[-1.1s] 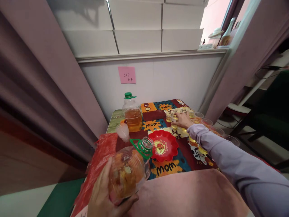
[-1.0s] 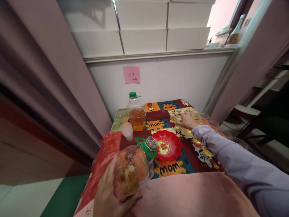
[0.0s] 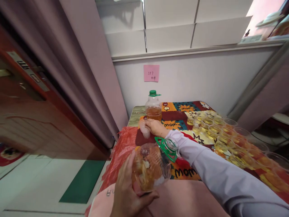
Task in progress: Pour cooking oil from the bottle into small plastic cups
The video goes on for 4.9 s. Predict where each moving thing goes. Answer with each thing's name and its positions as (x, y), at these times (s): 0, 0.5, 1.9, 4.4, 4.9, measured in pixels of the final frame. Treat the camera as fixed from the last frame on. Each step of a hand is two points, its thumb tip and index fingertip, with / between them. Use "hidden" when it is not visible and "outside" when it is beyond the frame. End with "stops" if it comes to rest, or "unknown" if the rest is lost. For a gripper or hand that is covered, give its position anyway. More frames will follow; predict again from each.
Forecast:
open oil bottle with green handle and pink label: (153, 166) (152, 165) (162, 157) (148, 162) (146, 162)
small clear plastic cup: (144, 127) (154, 115) (179, 142) stops
left hand: (155, 189)/(131, 155) (155, 188)/(132, 152) (164, 178)/(144, 144) unknown
right hand: (145, 126)/(145, 128) (157, 119)/(157, 120) (175, 156)/(163, 142) (174, 141)/(166, 140) (174, 141)/(164, 141)

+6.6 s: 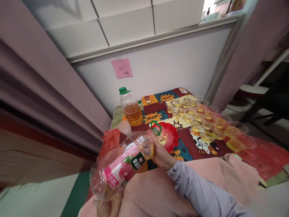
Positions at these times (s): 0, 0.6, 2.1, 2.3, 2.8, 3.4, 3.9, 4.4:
right hand: (150, 135)/(143, 139) (151, 134)/(144, 138) (151, 133)/(143, 139) (151, 133)/(143, 139) (150, 134)/(145, 137) (129, 159)/(130, 146) (154, 134)/(156, 124) (156, 135)/(157, 126)

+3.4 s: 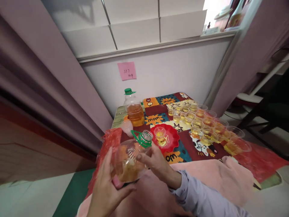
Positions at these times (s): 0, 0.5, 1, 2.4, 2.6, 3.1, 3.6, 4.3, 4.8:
open oil bottle with green handle and pink label: (130, 159) (127, 163) (126, 164) (125, 165) (124, 165) (127, 168) (132, 168) (130, 168) (128, 163)
small clear plastic cup: (160, 134) (160, 135) (160, 135) (181, 122) stops
small clear plastic cup: (127, 127) (127, 127) (127, 127) (127, 127) (127, 127) (127, 127) (127, 129) (128, 117) (159, 135)
left hand: (130, 182)/(109, 151) (129, 184)/(106, 154) (128, 182)/(105, 154) (127, 184)/(104, 155) (126, 185)/(103, 156) (132, 189)/(104, 159) (133, 193)/(107, 162) (135, 193)/(108, 160) (132, 184)/(108, 153)
right hand: (135, 153)/(134, 142) (156, 134)/(157, 124) (157, 135)/(159, 126) (174, 127)/(176, 123) (174, 134)/(175, 130) (160, 130)/(160, 129) (129, 130)/(129, 130) (131, 121)/(131, 122) (162, 136)/(161, 139)

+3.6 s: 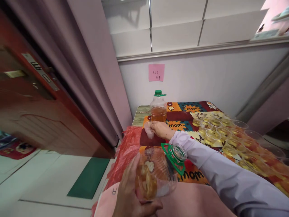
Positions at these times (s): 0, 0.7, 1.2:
open oil bottle with green handle and pink label: (156, 171) (156, 172) (155, 165)
small clear plastic cup: (149, 128) (155, 118) (184, 143)
left hand: (155, 199)/(134, 158) (159, 200)/(137, 157) (158, 189)/(136, 149)
right hand: (152, 130)/(151, 130) (159, 121)/(158, 122) (188, 145)/(186, 148)

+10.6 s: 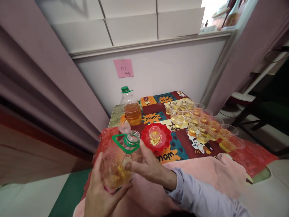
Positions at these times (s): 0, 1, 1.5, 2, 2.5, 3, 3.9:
open oil bottle with green handle and pink label: (121, 163) (117, 168) (118, 167) (119, 169) (120, 170) (123, 173) (120, 166)
small clear plastic cup: (155, 134) (158, 129) (185, 126) (185, 128) stops
small clear plastic cup: (125, 127) (125, 127) (125, 127) (125, 127) (125, 127) (123, 130) (153, 132)
left hand: (128, 179)/(100, 155) (124, 181)/(92, 161) (124, 181)/(93, 158) unknown
right hand: (121, 168)/(122, 143) (156, 129)/(158, 119) (183, 133)/(183, 119) (184, 131)/(184, 122) (137, 134)/(135, 134) (126, 132)/(124, 134) (155, 133)/(155, 136)

